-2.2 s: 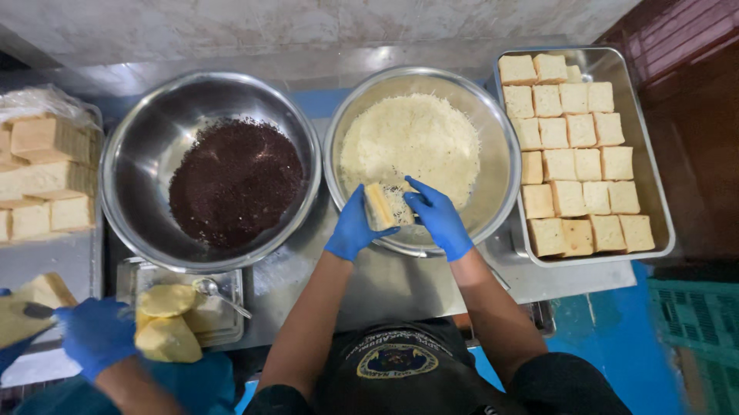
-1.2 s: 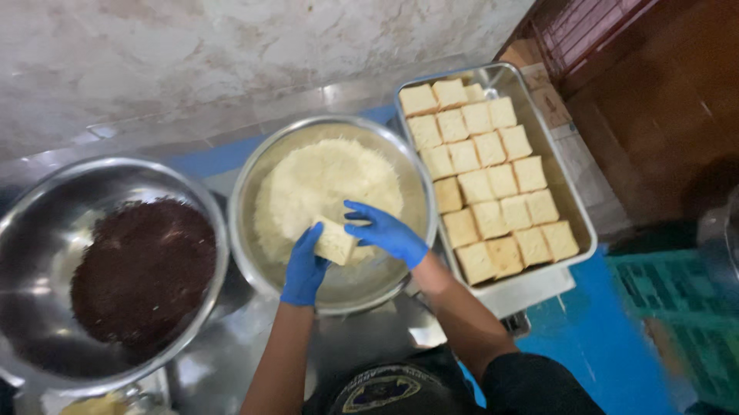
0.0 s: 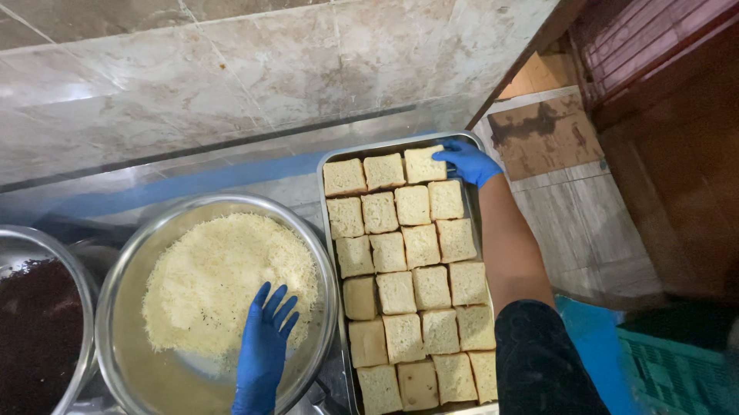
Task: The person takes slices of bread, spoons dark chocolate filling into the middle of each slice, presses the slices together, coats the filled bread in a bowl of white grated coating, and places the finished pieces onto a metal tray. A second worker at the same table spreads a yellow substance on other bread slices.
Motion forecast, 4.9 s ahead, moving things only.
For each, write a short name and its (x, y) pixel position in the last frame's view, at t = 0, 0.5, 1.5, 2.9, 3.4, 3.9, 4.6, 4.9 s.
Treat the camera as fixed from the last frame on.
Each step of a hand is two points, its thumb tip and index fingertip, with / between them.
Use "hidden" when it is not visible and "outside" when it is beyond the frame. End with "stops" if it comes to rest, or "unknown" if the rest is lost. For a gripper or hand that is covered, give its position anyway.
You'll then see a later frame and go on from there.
left hand: (255, 306)/(269, 285) (244, 314)/(260, 291) outside/(51, 406) outside/(33, 401) (30, 381)/(50, 355) (47, 332)/(83, 304) (7, 356)/(41, 325) (0, 366)/(25, 337)
right hand: (431, 153)/(429, 146) (438, 144)/(438, 140) (37, 404)/(33, 383) (121, 359)/(118, 343) (138, 344)/(136, 342) (76, 314)/(74, 312) (115, 344)/(105, 332) (129, 356)/(123, 351)

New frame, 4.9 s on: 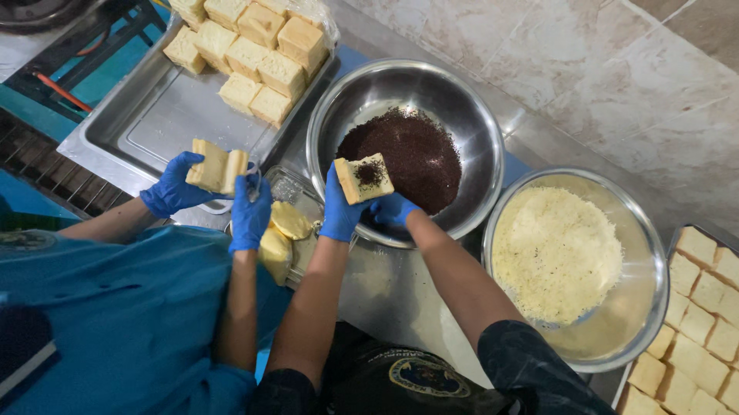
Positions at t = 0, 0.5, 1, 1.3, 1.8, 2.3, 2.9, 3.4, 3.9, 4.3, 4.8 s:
filled bread piece with golden crust: (364, 178) (383, 182) (388, 183) (393, 183) (387, 181) (392, 185) (344, 180) (370, 195) (435, 229) (476, 252) (503, 256)
left hand: (337, 162)/(351, 153) (356, 162)/(385, 161) (363, 161)/(393, 161) (367, 161)/(394, 162) (363, 159)/(390, 158) (366, 161)/(391, 162) (362, 184)/(362, 171) (382, 203)/(371, 179) (442, 235)/(434, 212) (476, 247)/(480, 230) (494, 235)/(508, 232)
right hand: (370, 220)/(365, 213) (407, 179)/(399, 174) (404, 183)/(394, 177) (406, 178)/(396, 173) (412, 180)/(401, 174) (404, 172)/(390, 165) (458, 184)/(459, 163) (504, 309)/(504, 292) (480, 306)/(477, 286) (477, 308)/(468, 290) (544, 286)/(535, 276)

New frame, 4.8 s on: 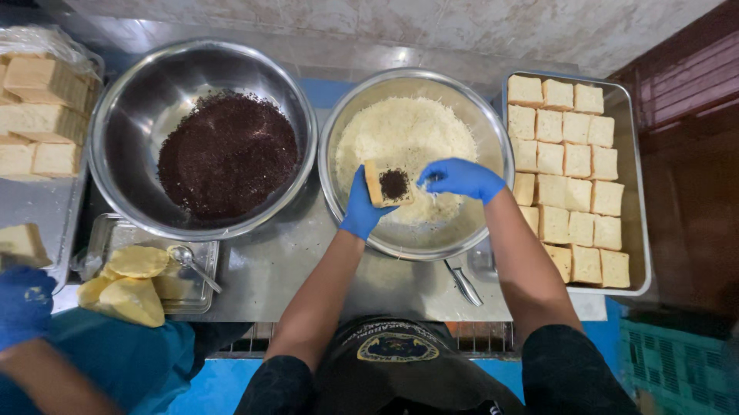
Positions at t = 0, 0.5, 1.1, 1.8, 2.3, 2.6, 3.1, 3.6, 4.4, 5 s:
filled bread piece with golden crust: (388, 184) (398, 182) (402, 183) (407, 183) (405, 182) (396, 188) (417, 206) (476, 234) (525, 257) (532, 243)
left hand: (367, 169)/(382, 160) (374, 161)/(401, 163) (377, 161)/(399, 162) (381, 161)/(403, 161) (407, 189)/(393, 157) (398, 208)/(379, 163) (392, 180)/(394, 177) (435, 215)/(431, 196) (416, 218)/(415, 206) (290, 219)/(298, 207)
right hand: (428, 193)/(419, 188) (414, 185)/(406, 176) (413, 171)/(409, 164) (418, 169)/(410, 160) (419, 179)/(412, 164) (431, 187)/(430, 170) (421, 208)/(423, 189) (458, 237)/(462, 219) (515, 261)/(521, 258) (494, 220)/(504, 207)

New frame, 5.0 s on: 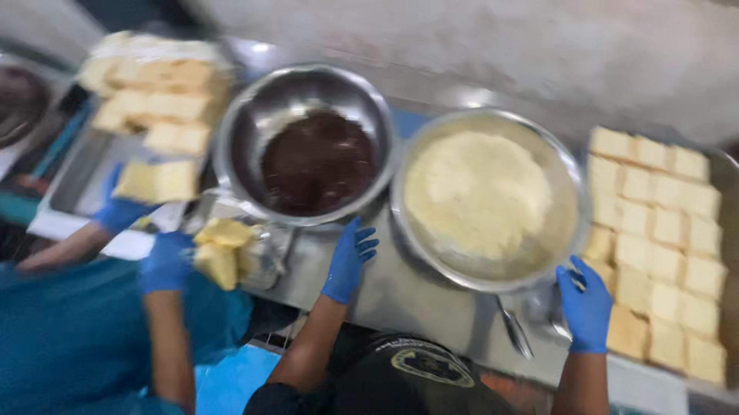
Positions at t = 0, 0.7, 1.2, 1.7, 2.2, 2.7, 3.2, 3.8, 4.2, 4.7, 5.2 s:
filled white bread piece: (157, 182) (212, 204) (263, 219) (256, 218) (250, 210) (263, 191) (269, 175) (282, 173) (277, 170) (252, 170) (265, 175)
left hand: (352, 227)/(361, 218) (235, 201)/(248, 180) (284, 209)/(318, 197) (264, 220)/(290, 202) (262, 214)/(288, 197) (275, 188)/(298, 178) (288, 168)/(323, 158) (294, 165)/(322, 160) (288, 165)/(317, 158) (261, 171)/(285, 164) (273, 173)/(298, 164)
right hand: (558, 273)/(572, 262) (287, 185)/(281, 174) (328, 191)/(323, 186) (327, 210)/(321, 194) (323, 216)/(320, 212) (342, 188)/(338, 188) (331, 174)/(326, 170) (324, 157)/(318, 156) (337, 161)/(325, 157) (311, 204)/(305, 202) (343, 189)/(338, 189)

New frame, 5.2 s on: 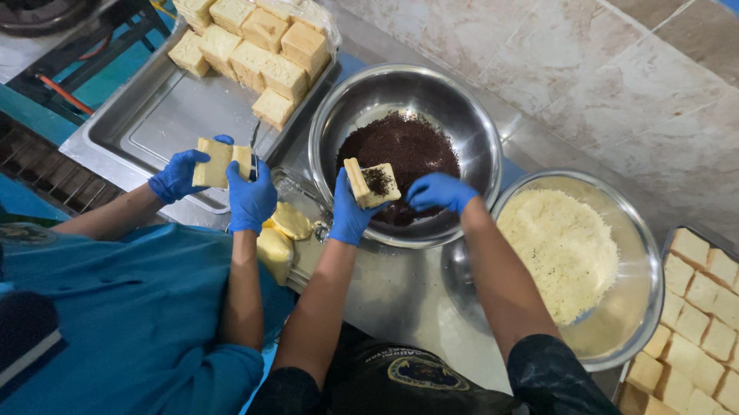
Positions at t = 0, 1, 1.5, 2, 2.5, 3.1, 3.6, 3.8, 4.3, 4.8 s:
filled white bread piece: (372, 184) (390, 183) (383, 183) (345, 178) (369, 192) (375, 203) (472, 247) (495, 249) (517, 258) (525, 266)
left hand: (341, 167)/(365, 163) (363, 163)/(384, 161) (371, 175)/(381, 166) (335, 172)/(341, 159) (344, 176)/(366, 167) (348, 188)/(368, 180) (474, 260)/(462, 222) (473, 223)/(493, 227) (499, 230)/(521, 241) (505, 233)/(524, 245)
right hand: (407, 204)/(400, 202) (407, 173)/(399, 167) (404, 163)/(394, 155) (512, 291)/(514, 281) (511, 310)/(509, 295) (488, 315)/(488, 298) (514, 297)/(506, 289) (538, 277)/(532, 264) (540, 275)/(536, 262) (545, 262)/(543, 252)

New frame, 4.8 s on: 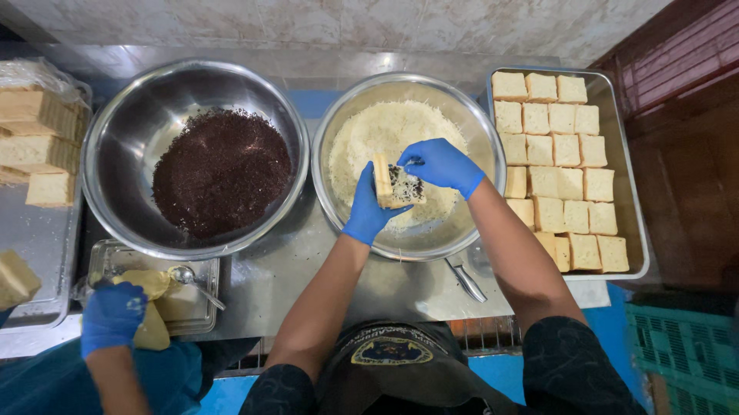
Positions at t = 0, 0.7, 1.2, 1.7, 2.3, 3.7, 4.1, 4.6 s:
filled white bread piece: (397, 184) (396, 183) (392, 202) (408, 212) (549, 242) (570, 239) hidden hidden
left hand: (367, 166)/(393, 165) (365, 165)/(390, 163) (368, 185)/(385, 178) (405, 201)/(397, 181) (403, 197)/(402, 182) (207, 252)/(221, 230) (217, 266)/(231, 250) (220, 263)/(237, 247)
right hand: (407, 172)/(402, 164) (425, 170)/(420, 162) (417, 203)/(413, 186) (426, 210)/(423, 195) (556, 245)/(556, 225) (471, 197)/(467, 185) (261, 214)/(256, 203) (228, 215)/(221, 203)

